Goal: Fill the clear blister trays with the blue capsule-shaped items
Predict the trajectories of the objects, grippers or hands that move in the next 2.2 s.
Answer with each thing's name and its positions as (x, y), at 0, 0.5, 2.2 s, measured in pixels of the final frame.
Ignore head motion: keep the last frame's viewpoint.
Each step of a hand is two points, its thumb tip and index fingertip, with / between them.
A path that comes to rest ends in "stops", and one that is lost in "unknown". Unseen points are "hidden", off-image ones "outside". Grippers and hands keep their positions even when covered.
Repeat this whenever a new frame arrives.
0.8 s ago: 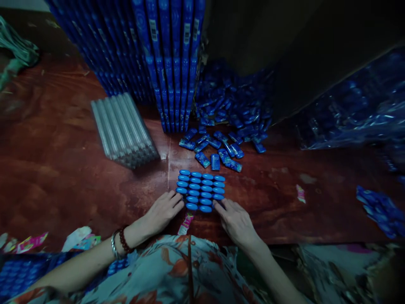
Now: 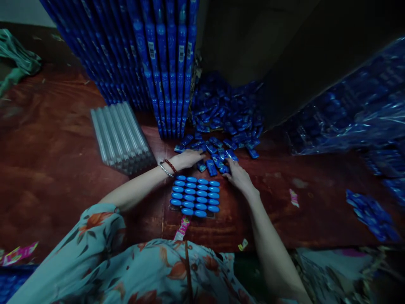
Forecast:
blister tray filled with blue capsules: (196, 196) (196, 196) (201, 177)
blue capsule: (201, 152) (156, 187) hidden
blue capsule: (224, 169) (228, 222) hidden
left hand: (197, 163)/(202, 160) (153, 189)/(156, 181) (181, 185)/(186, 184)
right hand: (223, 174)/(224, 160) (235, 219)/(231, 212) (217, 192)/(223, 195)

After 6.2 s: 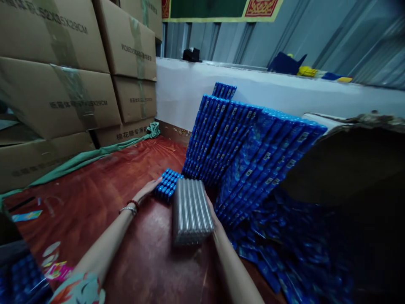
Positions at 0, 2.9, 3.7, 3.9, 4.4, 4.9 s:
blister tray filled with blue capsules: (168, 184) (207, 195) stops
stack of clear blister trays: (191, 211) (173, 196) (167, 203) (172, 202) (174, 197) (174, 197)
clear blister tray: hidden hidden (164, 241) (200, 272) outside outside
right hand: (207, 192)/(193, 195) (170, 231)/(163, 213) (166, 252)/(164, 249) (217, 286)/(212, 283) (264, 269)/(257, 256) (263, 273)/(260, 266)

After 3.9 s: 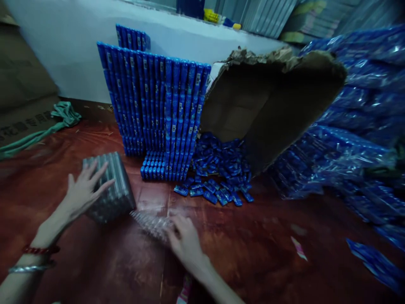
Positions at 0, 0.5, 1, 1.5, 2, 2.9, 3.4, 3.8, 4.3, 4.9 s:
clear blister tray: (154, 226) (184, 237) (184, 237) (184, 237) (184, 237) (182, 231) (198, 230) stops
blue capsule: hidden hidden hidden (175, 212) (174, 213) (179, 216) (187, 217) (194, 214) stops
blue capsule: hidden hidden (201, 203) (207, 218) (207, 233) (197, 222) (193, 220) (203, 217) stops
blue capsule: hidden hidden hidden hidden (205, 204) (205, 204) (205, 204) (206, 206) (222, 220) (201, 228)
left hand: (105, 183)/(110, 168) (182, 190)/(179, 183) (180, 198)/(182, 197) (174, 208)/(170, 205) (174, 212)/(173, 205) (172, 217)/(180, 215) (179, 220)/(186, 218) (197, 205)/(199, 200) (196, 197)/(199, 194) (184, 224)/(189, 220)
right hand: (167, 227)/(165, 227) (206, 196)/(201, 191) (207, 199)/(205, 196) (209, 218)/(213, 218) (207, 237)/(206, 226) (199, 222)/(198, 221) (198, 222)/(191, 222) (214, 216)/(211, 208) (226, 225)/(221, 216) (211, 232)/(206, 225)

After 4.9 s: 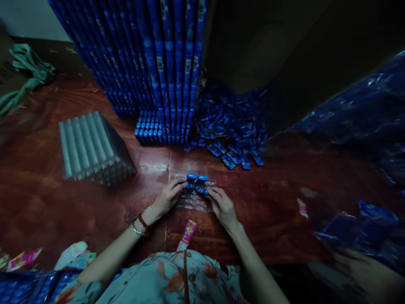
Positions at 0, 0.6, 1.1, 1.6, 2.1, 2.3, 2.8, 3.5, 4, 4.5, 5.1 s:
blue capsule: (202, 191) (203, 181) (213, 186) stops
blue capsule: hidden hidden hidden (169, 176) (190, 191) (192, 193) (196, 194) stops
blue capsule: hidden hidden (218, 146) (213, 196) (205, 192) (203, 193) (212, 195) stops
blue capsule: hidden hidden hidden hidden hidden hidden (204, 143) (180, 171) (194, 199) (199, 197) hidden
blue capsule: hidden hidden hidden (231, 167) (231, 167) (231, 167) (231, 165) (220, 202) (206, 202) (208, 203) hidden
left hand: (182, 188)/(189, 185) (192, 190)/(197, 187) (195, 147)/(197, 144) (171, 177)/(172, 173) (183, 194)/(191, 189) (189, 196)/(193, 194) (209, 155)/(210, 155) (179, 172)/(179, 169) (188, 202)/(194, 197) (197, 207)/(204, 205) (216, 107)/(210, 98)
right hand: (211, 196)/(206, 189) (205, 189)/(199, 183) (212, 154)/(213, 148) (220, 201)/(218, 196) (209, 197)/(199, 192) (204, 196)/(197, 194) (236, 175)/(228, 162) (227, 205)/(224, 199) (214, 209)/(202, 198) (213, 212)/(208, 199) (266, 104)/(265, 104)

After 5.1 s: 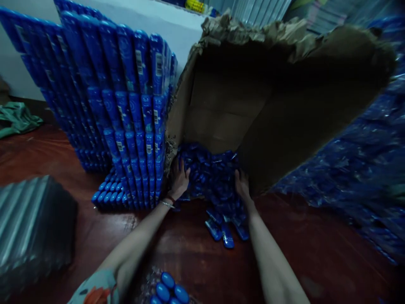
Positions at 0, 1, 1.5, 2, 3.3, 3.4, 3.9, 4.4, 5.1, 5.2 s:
clear blister tray: (163, 291) (163, 291) (163, 291) (163, 291) outside outside outside stops
blue capsule: hidden hidden hidden (126, 281) outside outside outside stops
blue capsule: hidden hidden hidden hidden (126, 265) (126, 265) (125, 262) outside outside outside
bunch of loose blue capsules: (211, 179) (193, 239) (172, 247) (181, 265) stops
left hand: (190, 169)/(185, 160) (188, 208)/(189, 202) (157, 262)/(161, 248) (122, 274)/(132, 262) outside outside (127, 261)/(133, 249) (109, 302)/(113, 287) outside outside
right hand: (236, 170)/(237, 168) (198, 211)/(195, 207) (182, 255)/(176, 238) outside outside outside outside outside outside outside

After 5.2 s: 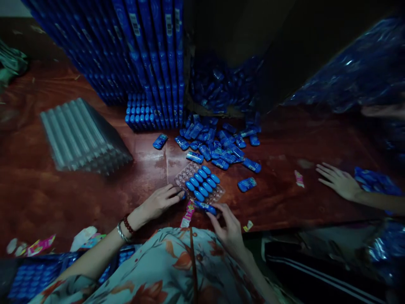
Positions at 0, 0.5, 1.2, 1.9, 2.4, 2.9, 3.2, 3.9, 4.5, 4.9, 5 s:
blue capsule: (206, 208) (201, 201) (197, 198) (200, 201) stops
blue capsule: (160, 142) (160, 142) (160, 142) (153, 171) (173, 170) (175, 163) (182, 162) (183, 168) stops
blue capsule: hidden hidden hidden (217, 153) (227, 183) (225, 186) (226, 178) (221, 174) (215, 176) stops
left hand: (175, 199)/(185, 194) (182, 203)/(188, 200) (179, 188)/(187, 181) (154, 173)/(156, 165) (169, 166)/(168, 160) (172, 169)/(174, 160) (175, 165)/(178, 161) (170, 170)/(180, 167) (180, 169)/(185, 169) (181, 167)/(187, 163) (181, 156)/(185, 151)
right hand: (213, 214)/(210, 206) (208, 208)/(199, 204) (207, 200)/(198, 190) (214, 160)/(213, 155) (229, 185)/(230, 178) (224, 191)/(224, 180) (228, 179)/(225, 176) (223, 175)/(222, 176) (220, 178)/(215, 177) (220, 175)/(217, 170) (225, 169)/(222, 164)

